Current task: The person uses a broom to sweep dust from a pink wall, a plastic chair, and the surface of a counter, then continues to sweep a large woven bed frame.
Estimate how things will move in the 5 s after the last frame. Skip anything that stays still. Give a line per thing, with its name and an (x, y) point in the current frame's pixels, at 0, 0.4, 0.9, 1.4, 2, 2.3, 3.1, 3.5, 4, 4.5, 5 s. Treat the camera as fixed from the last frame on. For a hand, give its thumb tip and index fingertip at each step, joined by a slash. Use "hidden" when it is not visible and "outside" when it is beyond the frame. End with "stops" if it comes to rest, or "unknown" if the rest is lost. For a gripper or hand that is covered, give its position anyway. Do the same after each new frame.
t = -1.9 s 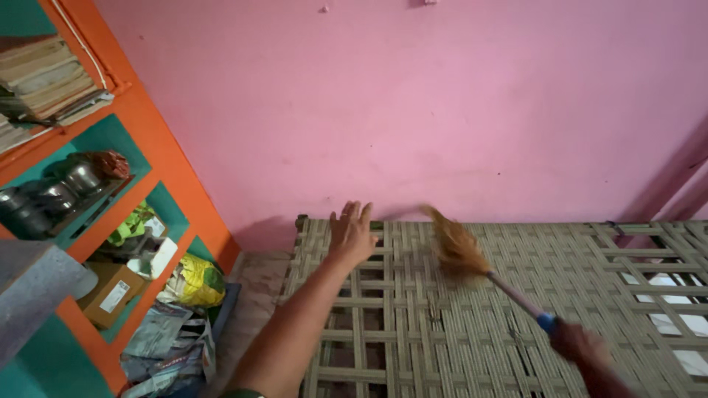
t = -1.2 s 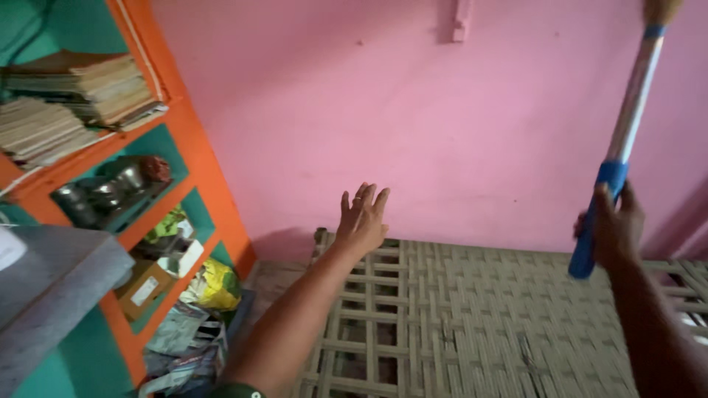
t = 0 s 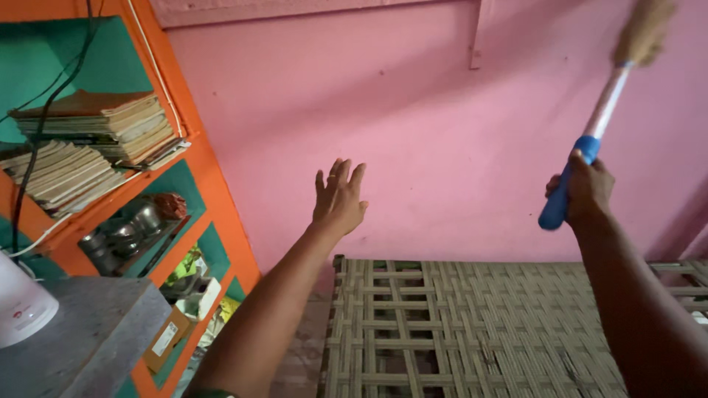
grass broom with blue handle: (622, 73) (477, 25) (280, 72) (658, 107) (552, 155) outside outside (542, 255) (503, 301) (644, 294) (633, 348)
left hand: (366, 204)/(361, 163) (332, 205)/(324, 162) (301, 224)/(289, 184) (392, 223)/(376, 189) (539, 242)/(530, 205) (559, 244)/(554, 207) (564, 259)/(558, 226) (532, 291)/(524, 260) (523, 315)/(512, 283) (524, 337)/(508, 304) (627, 391)/(608, 347)
right hand: (576, 152)/(576, 158) (460, 94)/(471, 87) (358, 162)/(363, 131) (629, 184)/(624, 191) (596, 265)/(606, 242) (694, 254)/(699, 253) outside (548, 327)/(547, 330) (556, 380)/(555, 362) (640, 364)/(648, 369) outside

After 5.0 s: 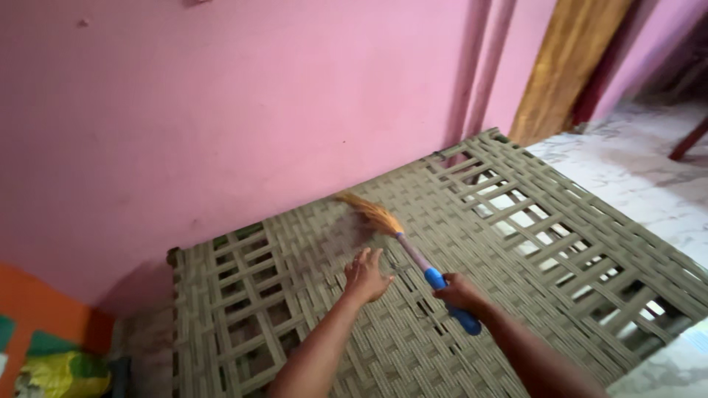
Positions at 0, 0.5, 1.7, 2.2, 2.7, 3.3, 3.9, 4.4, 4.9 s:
grass broom with blue handle: (402, 239) (425, 198) (615, 137) (602, 66) outside (524, 144) (574, 16) (518, 143) (484, 116)
left hand: (392, 278)/(378, 248) (489, 235)/(463, 232) outside/(689, 169) (626, 123)/(595, 106) (546, 95)/(519, 85) (501, 163)/(478, 159) (514, 155)/(492, 148) (475, 194)/(452, 192) (420, 238)/(397, 239)
right hand: (433, 293)/(439, 280) (563, 305)/(549, 265) outside (650, 144)/(646, 138) (624, 34)/(620, 41) (541, 165)/(543, 172) (582, 91)/(581, 82) (542, 169)/(547, 175) (490, 141)/(488, 131)

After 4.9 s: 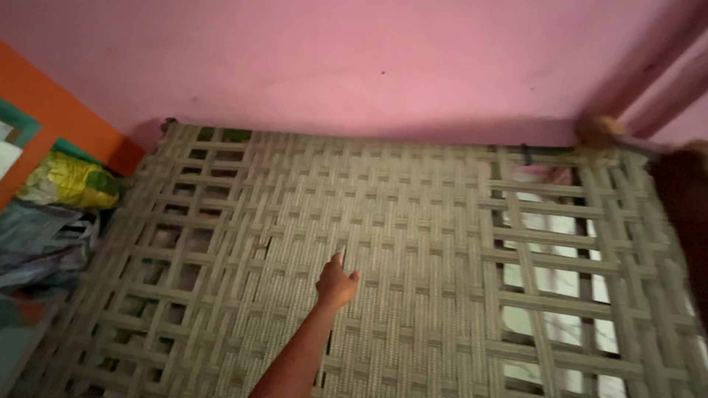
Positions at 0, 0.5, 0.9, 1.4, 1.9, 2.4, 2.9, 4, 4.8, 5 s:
grass broom with blue handle: (625, 142) (331, 87) (580, 154) (445, 193) (370, 267) outside outside (375, 342) (443, 373) (501, 343)
left hand: (359, 274)/(336, 254) (342, 276)/(322, 260) (366, 284)/(348, 267) (381, 295)/(362, 279) (347, 331)/(330, 313) outside/(366, 376) outside outside outside outside/(169, 394)
right hand: (600, 192)/(612, 172) (424, 147)/(417, 118) (603, 191)/(607, 169) (460, 268)/(471, 266) (417, 344)/(417, 328) outside outside outside outside (449, 368)/(453, 365)

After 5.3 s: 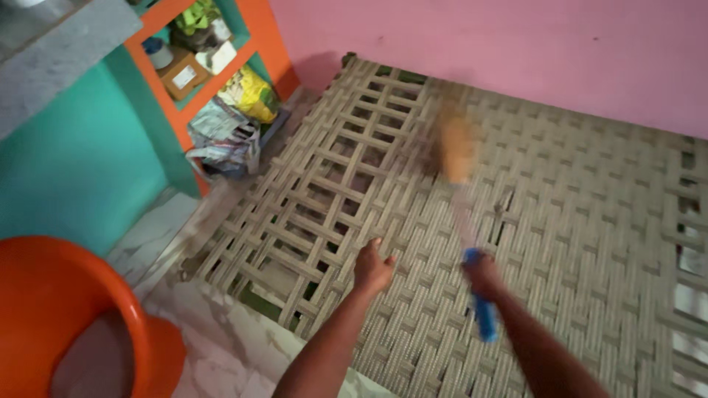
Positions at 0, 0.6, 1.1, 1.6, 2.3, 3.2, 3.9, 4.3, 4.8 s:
grass broom with blue handle: (459, 190) (464, 162) (377, 173) (424, 237) (347, 317) outside outside outside outside
left hand: (393, 256)/(376, 236) (361, 245)/(344, 228) (357, 257)/(340, 243) (369, 270)/(355, 250) (401, 335)/(390, 305) outside outside outside outside
right hand: (459, 266)/(471, 254) (460, 227)/(470, 230) (409, 234)/(416, 226) (460, 329)/(473, 311) outside outside outside outside outside

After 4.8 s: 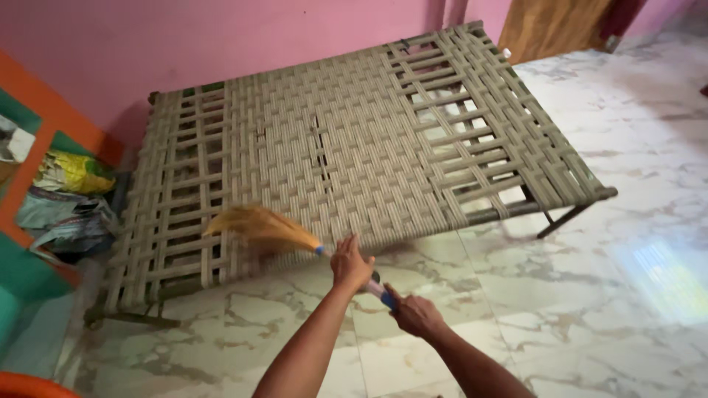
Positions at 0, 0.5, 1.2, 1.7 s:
grass broom with blue handle: (322, 252) (597, 161) (401, 178) (451, 76)
left hand: (373, 257)/(355, 232) (402, 227)/(383, 208) (409, 182)/(392, 164) (380, 147)/(362, 135)
right hand: (396, 312)/(394, 281) (557, 205)/(565, 214) (461, 224)/(464, 215) (455, 144)/(464, 143)

